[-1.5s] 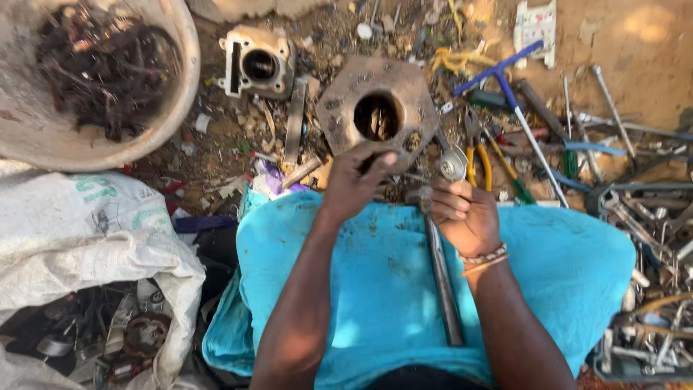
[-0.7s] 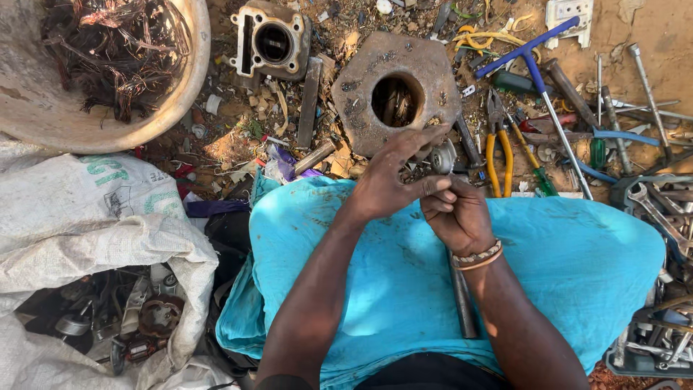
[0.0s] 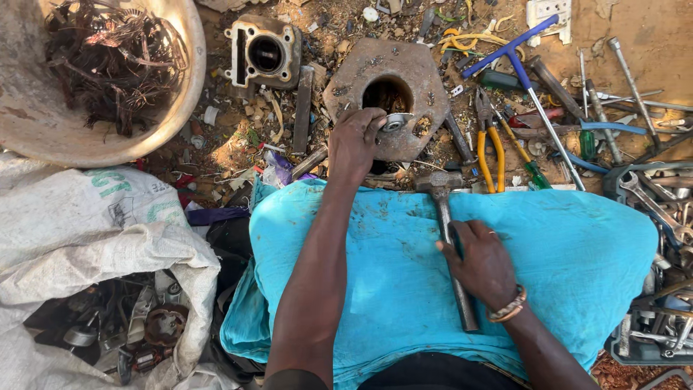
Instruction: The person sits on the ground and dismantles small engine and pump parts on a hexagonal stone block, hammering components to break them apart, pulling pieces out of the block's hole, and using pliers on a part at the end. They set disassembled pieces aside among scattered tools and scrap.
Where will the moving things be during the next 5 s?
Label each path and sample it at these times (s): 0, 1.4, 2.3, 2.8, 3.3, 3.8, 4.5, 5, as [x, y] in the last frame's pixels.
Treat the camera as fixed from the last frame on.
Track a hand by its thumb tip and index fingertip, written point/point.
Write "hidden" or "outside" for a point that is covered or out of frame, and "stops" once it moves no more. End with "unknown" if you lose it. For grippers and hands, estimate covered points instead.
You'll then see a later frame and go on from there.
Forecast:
steel hammer: [449, 241] [439, 173] [432, 179] [448, 184] [446, 168] [467, 184] [444, 181] [448, 159]
small silver bearing housing: [394, 122] [405, 123] [402, 126] [407, 120] stops
left hand: [381, 121]/[382, 110] [390, 137]/[396, 115] [389, 147]/[397, 117] [390, 146]/[395, 118] [394, 139]/[399, 117] stops
right hand: [439, 241]/[454, 217] [440, 187]/[471, 135] [435, 190]/[456, 135] [453, 195]/[472, 143] [451, 184]/[477, 132] [466, 200]/[492, 152] [443, 198]/[470, 148] [455, 184]/[481, 130]

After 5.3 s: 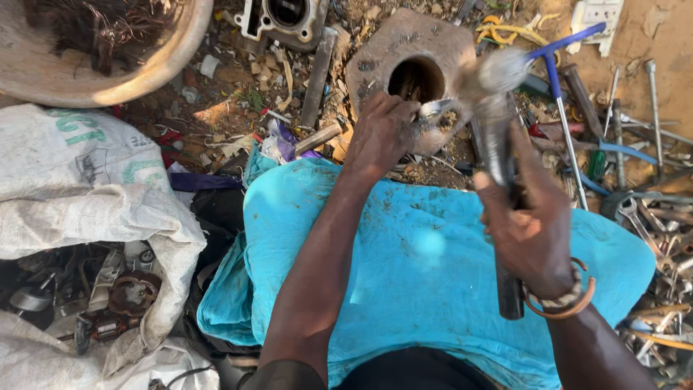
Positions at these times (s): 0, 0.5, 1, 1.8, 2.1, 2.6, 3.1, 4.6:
steel hammer: [496, 168] [490, 204] [461, 239] [457, 240] [458, 238] [455, 233] [458, 237] [541, 221]
small silver bearing housing: [435, 109] [437, 108] [425, 125] [424, 126] [428, 130] stops
short steel punch: [319, 138] [319, 138] [319, 138] [319, 138] [319, 138] [361, 122] [413, 103] [450, 119]
left hand: [401, 122]/[414, 105] [410, 116]/[413, 101] [407, 122]/[413, 111] [409, 152]/[409, 112] [395, 132]/[391, 95] [308, 114]/[303, 113] [417, 103]/[406, 81] [438, 130]/[448, 94]
right hand: [475, 180]/[512, 122] [476, 212]/[498, 167] [457, 220]/[449, 202] [448, 219]/[441, 201] [450, 218]/[442, 198] [442, 209]/[434, 191] [446, 211]/[438, 193] [522, 221]/[547, 171]

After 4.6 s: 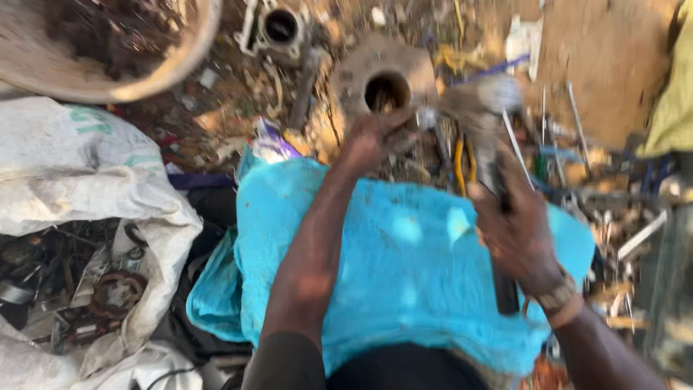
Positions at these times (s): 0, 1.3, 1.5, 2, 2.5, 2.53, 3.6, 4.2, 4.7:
steel hammer: [493, 184] [647, 246] [610, 195] [440, 229] stops
small silver bearing housing: [400, 129] [400, 129] [400, 129] [399, 129] [432, 156] [433, 159] [399, 169] [426, 172] [435, 176]
short steel punch: [417, 121] [409, 116] [387, 101] [314, 132] stops
small steel bearing ring: hidden hidden hidden hidden [426, 156] [427, 160] [125, 219] [114, 245] [114, 245]
left hand: [408, 135]/[414, 105] [410, 127]/[408, 100] [394, 107]/[395, 94] [386, 134]/[373, 108] [428, 178]/[428, 136] [429, 182]/[430, 139] [118, 222]/[115, 214] [421, 192]/[416, 169] [432, 201]/[419, 184]
right hand: [481, 198]/[497, 157] [664, 220]/[647, 213] [588, 210]/[569, 216] [428, 230]/[425, 211] [464, 155]/[432, 142] [463, 154]/[431, 141] [442, 157]/[401, 143] [463, 170]/[426, 143] [464, 176]/[426, 156]

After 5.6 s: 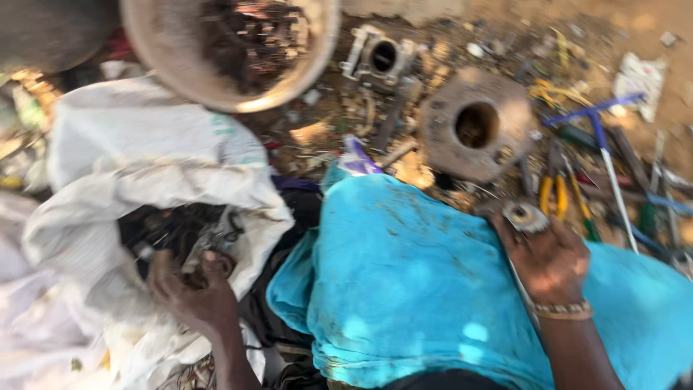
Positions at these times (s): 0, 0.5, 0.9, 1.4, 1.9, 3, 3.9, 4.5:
steel hammer: [511, 260] [511, 260] [511, 260] [520, 270] [512, 260] [508, 260] [517, 271] [552, 252]
finned engine cylinder block: [380, 57] [380, 57] [380, 57] [380, 57] [367, 61] [479, 85] [488, 135] [487, 136]
left hand: [212, 252]/[179, 248] [267, 248]/[248, 242] [278, 232]/[272, 217] [392, 159]/[390, 149] [349, 70]/[314, 64] [454, 118]/[466, 86] [453, 187]/[465, 102] [389, 126]/[369, 109]
right hand: [563, 217]/[530, 201] [428, 69]/[376, 30] [531, 269]/[512, 277] [497, 327]/[497, 315] [500, 315]/[501, 306] [496, 320]/[496, 311] [497, 292]/[494, 286] [522, 265]/[525, 269]

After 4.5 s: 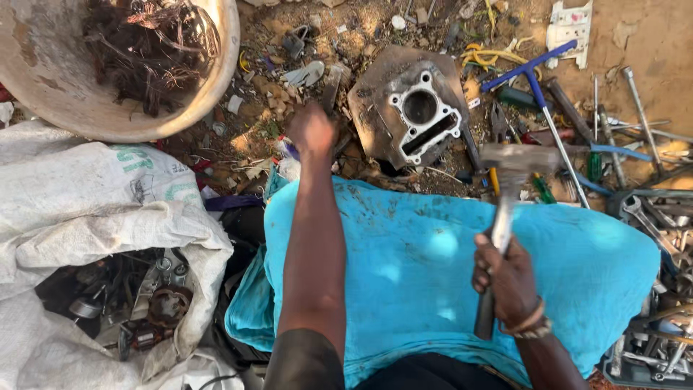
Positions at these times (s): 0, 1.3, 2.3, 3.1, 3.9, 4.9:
steel hammer: [501, 227] [470, 238] [468, 238] [469, 170] [457, 231] [454, 229]
short steel punch: [339, 147] [413, 107] [403, 107] [415, 109] [309, 86] [309, 86]
finned engine cylinder block: [423, 115] [423, 115] [423, 115] [423, 115] [418, 118] [272, 44]
left hand: [332, 116]/[308, 101] [419, 116]/[413, 91] [416, 120]/[411, 94] [424, 120]/[421, 95] [406, 152]/[368, 74] [398, 128]/[413, 114]
right hand: [481, 239]/[484, 242] [451, 239]/[459, 245] [451, 239]/[456, 244] [460, 196]/[465, 188] [448, 236]/[441, 232] [442, 238]/[436, 234]

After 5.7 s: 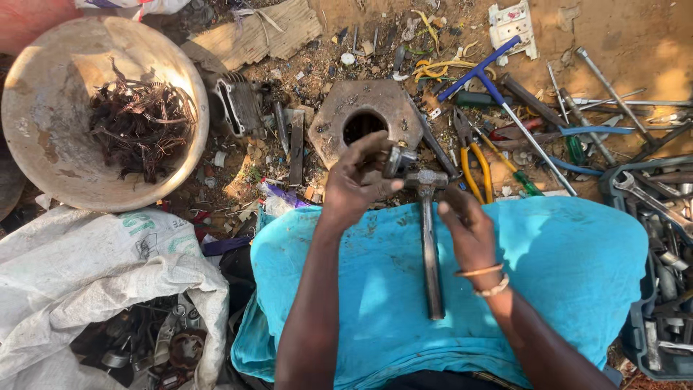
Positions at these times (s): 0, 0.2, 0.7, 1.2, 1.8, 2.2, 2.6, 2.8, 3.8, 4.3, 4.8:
dark metal piston: [400, 161] [419, 168] [431, 172] [424, 167] [429, 166] [428, 168] [428, 168] [426, 168] [421, 171] [430, 168] [431, 173]
left hand: [403, 184]/[384, 132] [421, 195]/[403, 140] [413, 184]/[412, 154] [423, 190]/[414, 150] [421, 182]/[418, 154] [421, 181]/[419, 151] [421, 182]/[420, 154] [420, 184]/[417, 151] [402, 182]/[413, 155] [408, 169]/[413, 171] [405, 175]/[411, 172]
right hand: [439, 209]/[448, 189] [437, 179]/[427, 164] [420, 194]/[435, 152] [431, 187]/[431, 152] [438, 178]/[436, 156] [428, 189]/[437, 157] [424, 194]/[439, 155] [434, 184]/[435, 154] [418, 193]/[435, 157] [428, 193]/[446, 154] [425, 199]/[447, 156]

